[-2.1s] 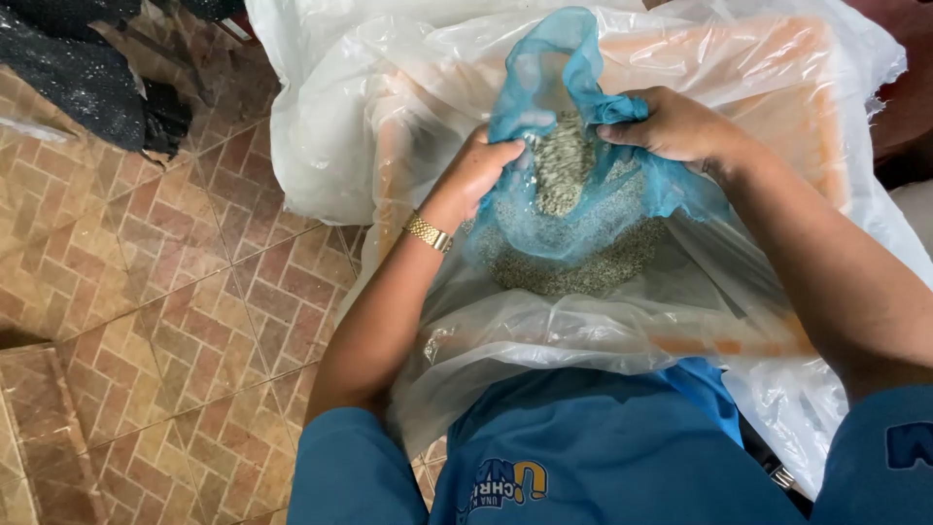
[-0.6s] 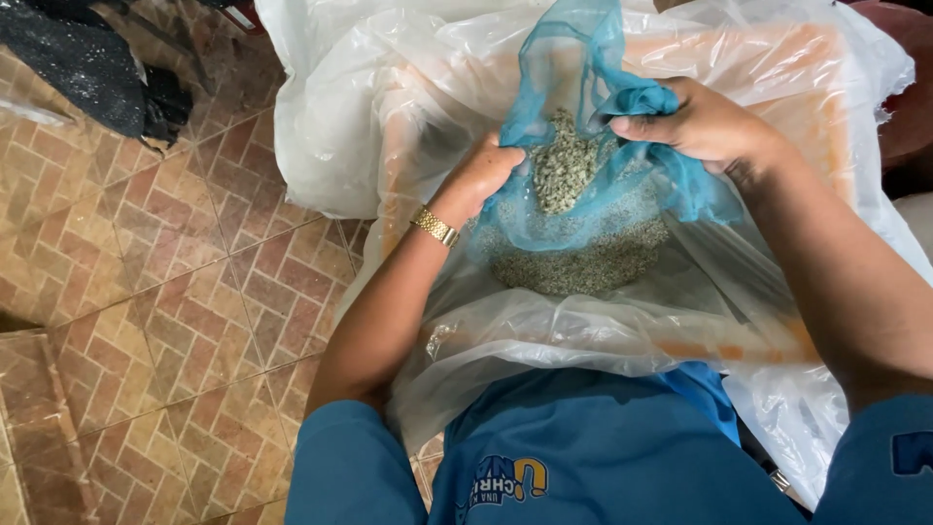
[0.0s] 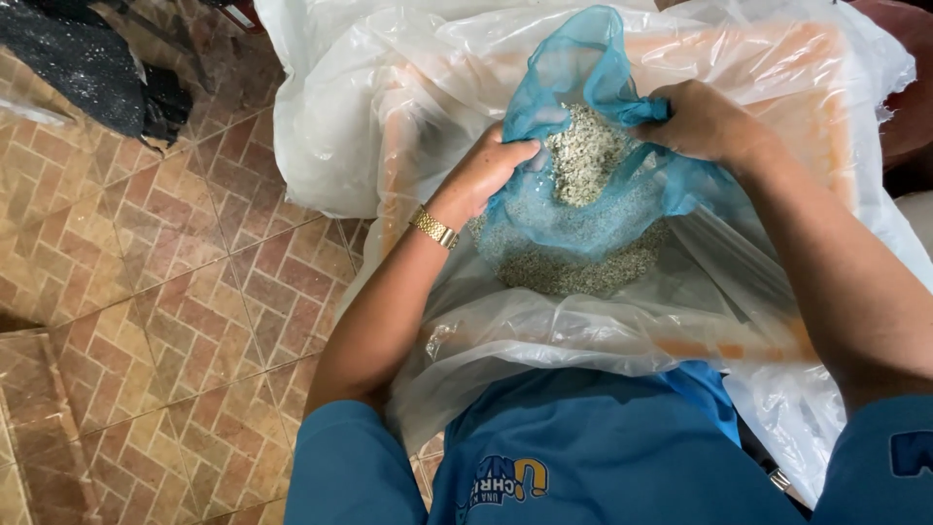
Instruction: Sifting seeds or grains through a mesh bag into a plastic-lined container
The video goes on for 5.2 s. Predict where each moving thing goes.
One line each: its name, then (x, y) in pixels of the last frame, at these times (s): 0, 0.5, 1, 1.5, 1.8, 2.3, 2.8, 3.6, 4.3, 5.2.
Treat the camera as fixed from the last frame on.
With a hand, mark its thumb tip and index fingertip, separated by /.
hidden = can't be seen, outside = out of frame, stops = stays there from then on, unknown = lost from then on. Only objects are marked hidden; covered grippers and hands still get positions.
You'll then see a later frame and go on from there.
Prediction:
blue mesh bag: (595, 146) (598, 128) (593, 144) (610, 151) (610, 161) (623, 159) stops
batch of pale coarse grains: (583, 155) (559, 166) (560, 173) (580, 181) (582, 183) (571, 189) (578, 196) (579, 195) (580, 191) (575, 198)
left hand: (537, 143)/(565, 121) (513, 159)/(532, 122) (512, 163)/(544, 141) (532, 179)/(552, 159) (541, 171)/(546, 161) (541, 161)/(530, 149) (545, 161)/(537, 149) (538, 155)/(531, 142) stops
right hand: (637, 136)/(650, 139) (628, 122)/(620, 118) (626, 141)/(611, 116) (655, 149)/(654, 144) (655, 169)/(646, 111) (579, 191)/(564, 169) (582, 175)/(588, 187) (562, 188)/(562, 184) (557, 197)/(559, 195) (564, 183)/(567, 184)

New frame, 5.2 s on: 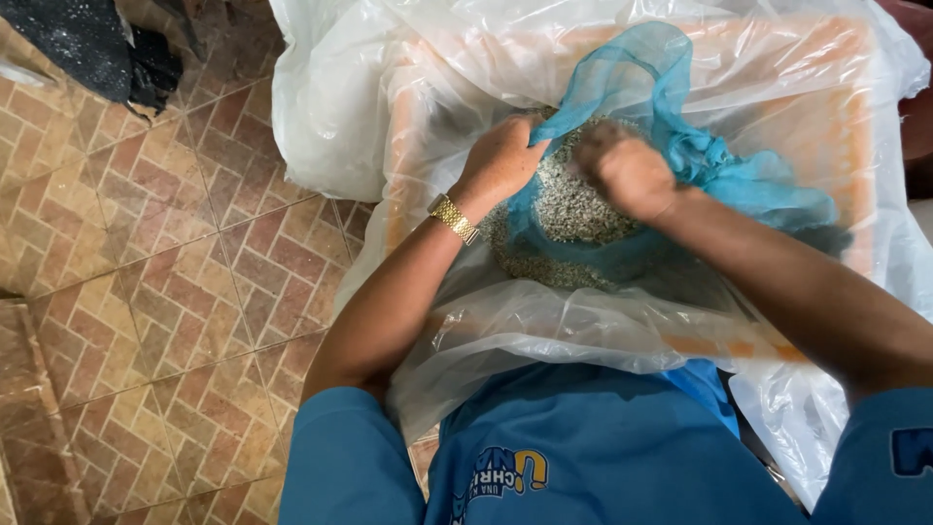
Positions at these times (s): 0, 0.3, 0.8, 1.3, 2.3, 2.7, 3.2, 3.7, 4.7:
batch of pale coarse grains: (585, 188) (584, 188) (583, 189) (586, 189) (585, 189) (584, 190) (595, 169) (587, 189) (581, 197)
left hand: (549, 136)/(541, 122) (549, 135)/(539, 122) (551, 130)/(541, 125) (554, 130)/(539, 128) (552, 130)/(544, 122) (553, 133)/(544, 121) (552, 137)/(546, 121) (533, 152)/(546, 127) (542, 144)/(552, 143)
right hand: (574, 173)/(577, 174) (567, 188)/(576, 171) (571, 162)/(573, 165) (576, 150)/(583, 143) (577, 158)/(580, 151) (575, 160)/(576, 154) (560, 218)/(563, 205) (575, 190)/(581, 177) (584, 166)/(598, 157)

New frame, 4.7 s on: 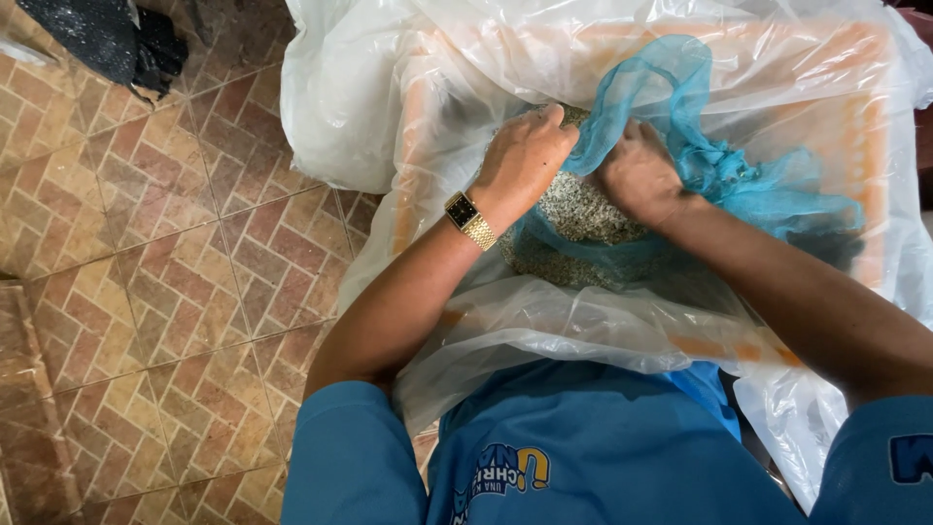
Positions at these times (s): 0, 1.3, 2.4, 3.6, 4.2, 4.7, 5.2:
batch of pale coarse grains: (592, 195) (603, 170) (604, 168) (596, 181) stops
left hand: (556, 140)/(567, 140) (521, 127)/(542, 121) (524, 140)/(542, 120) stops
right hand: (596, 165)/(610, 156) (569, 213)/(570, 209) (564, 215)/(562, 199) (577, 206)/(566, 194) (578, 173)/(579, 170) (571, 186)/(577, 173) (585, 178)/(589, 172)

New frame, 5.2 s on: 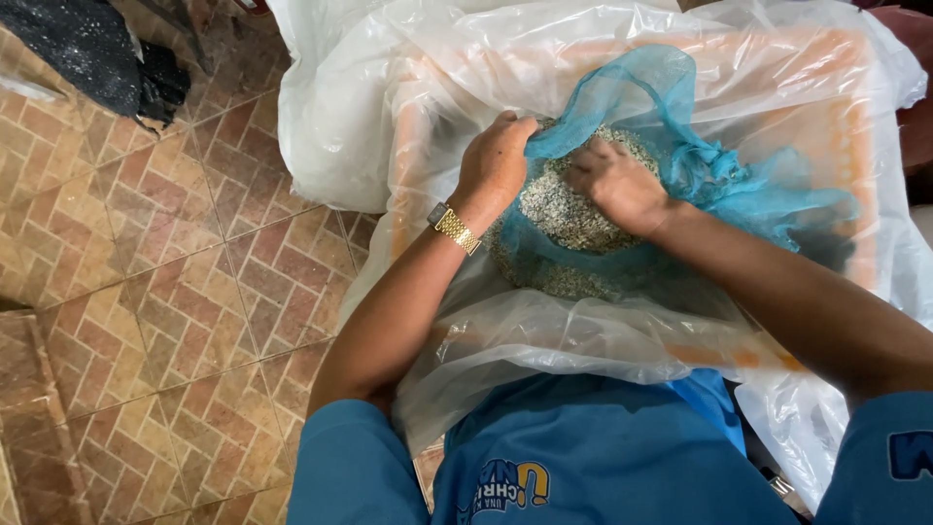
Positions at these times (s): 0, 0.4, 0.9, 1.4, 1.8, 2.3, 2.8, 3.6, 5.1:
batch of pale coarse grains: (583, 194) (584, 197) (583, 199) (584, 192) (582, 196) (599, 178) (582, 198) (582, 197) (599, 176)
right hand: (576, 189)/(579, 182) (564, 186)/(572, 174) (567, 191)/(575, 170) (570, 198)/(571, 189) (569, 173)/(570, 167) (557, 237)/(551, 230) (564, 185)/(577, 172) (560, 191)/(578, 174) (552, 234)/(547, 227)

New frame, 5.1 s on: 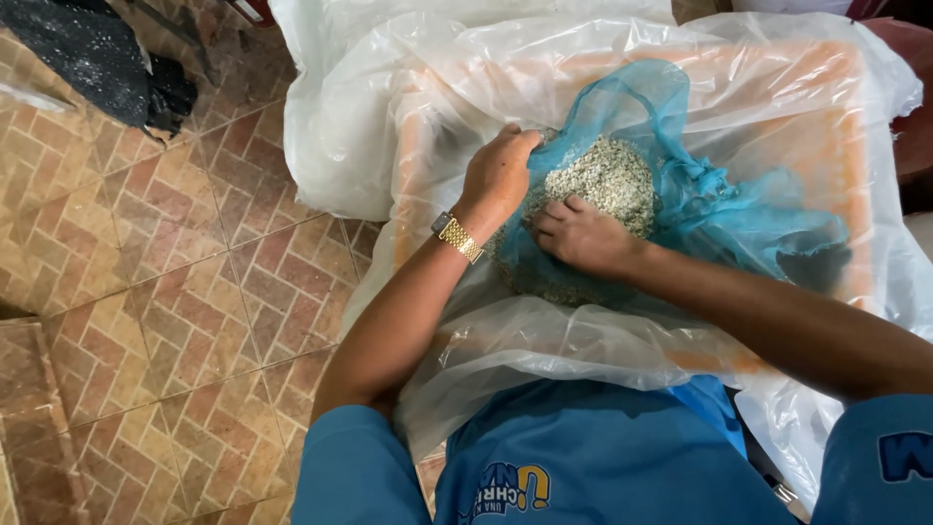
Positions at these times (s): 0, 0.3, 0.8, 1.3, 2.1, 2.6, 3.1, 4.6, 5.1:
batch of pale coarse grains: (598, 187) (583, 206) (583, 208) (582, 202) (588, 198) (587, 194) (583, 203) stops
left hand: (520, 164)/(538, 142) (521, 159)/(537, 133) (522, 162)/(538, 135) (523, 161)/(538, 135) (524, 165)/(540, 138) (519, 163)/(537, 136) (524, 165)/(539, 137) (513, 155)/(536, 161) (512, 156)/(543, 151)
right hand: (552, 243)/(548, 236) (569, 201)/(569, 196) (564, 198)/(574, 178) (568, 215)/(573, 207) (556, 243)/(563, 214) (567, 222)/(547, 219) (580, 192)/(579, 173) (595, 203)/(546, 194) (582, 202)/(562, 184)

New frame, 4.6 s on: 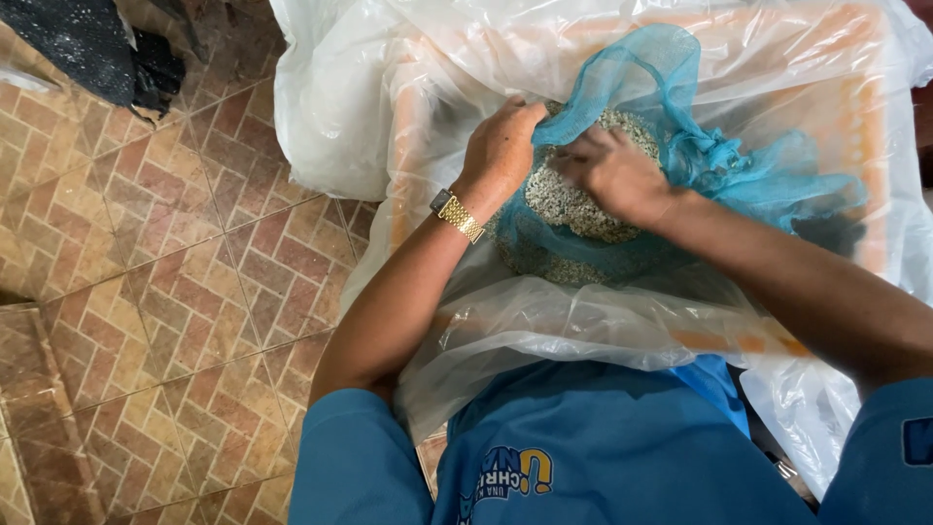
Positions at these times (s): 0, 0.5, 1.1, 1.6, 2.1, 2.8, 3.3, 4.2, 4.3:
left hand: (514, 131)/(538, 137) (514, 132)/(546, 127) (515, 128)/(544, 130) (534, 139)/(551, 112) stops
right hand: (599, 182)/(549, 172) (586, 180)/(566, 162) (580, 170)/(563, 174) (576, 167)/(586, 160) (577, 173)/(582, 164) (581, 166)/(584, 154) (579, 190)/(587, 162) (584, 147)/(583, 147) (576, 155)/(585, 147)

